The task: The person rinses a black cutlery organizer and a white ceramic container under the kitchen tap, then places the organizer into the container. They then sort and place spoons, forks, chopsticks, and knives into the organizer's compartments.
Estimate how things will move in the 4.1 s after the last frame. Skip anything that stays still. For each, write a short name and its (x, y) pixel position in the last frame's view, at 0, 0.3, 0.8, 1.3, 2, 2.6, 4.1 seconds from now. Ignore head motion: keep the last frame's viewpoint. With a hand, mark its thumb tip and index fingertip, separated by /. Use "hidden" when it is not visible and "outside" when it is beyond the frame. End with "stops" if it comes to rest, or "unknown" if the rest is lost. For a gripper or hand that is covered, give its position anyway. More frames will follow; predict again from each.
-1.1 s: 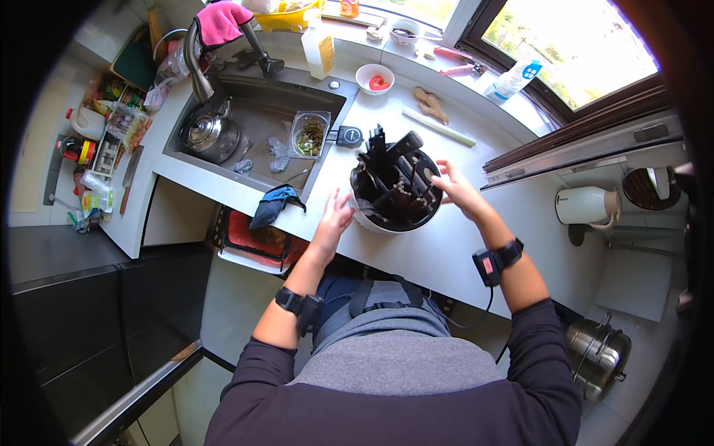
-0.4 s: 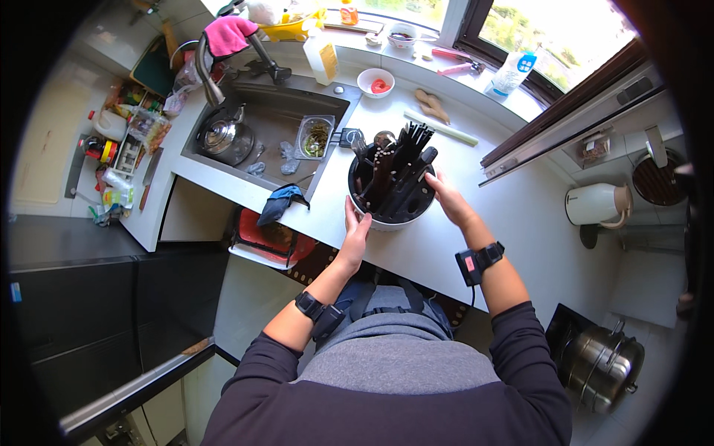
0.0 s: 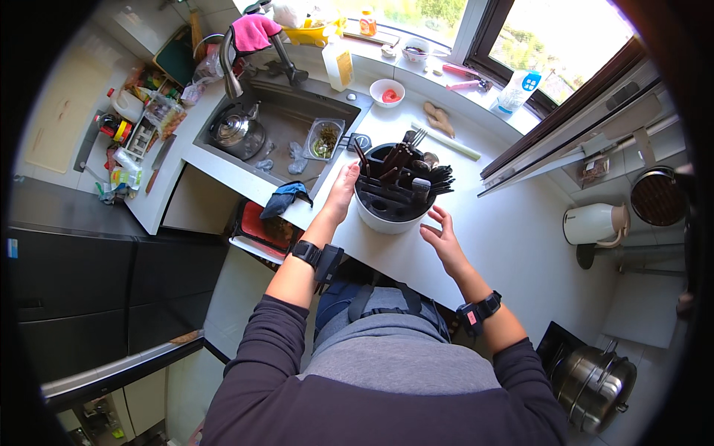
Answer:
wooden-handled cleaver: (161, 159) (161, 159) (161, 159) (161, 159) (169, 160) (263, 182) (374, 188)
left hand: (355, 165)/(359, 159) (343, 184)/(347, 177) (258, 228)/(253, 217) (165, 201)/(157, 201) (169, 187)/(165, 187) (292, 237)/(298, 224) (334, 221)/(342, 213)
right hand: (421, 227)/(437, 203) (427, 218)/(461, 184) (398, 238)/(391, 238) (303, 200)/(302, 200) (268, 215)/(269, 215) (295, 239)/(303, 225) (422, 198)/(426, 193)

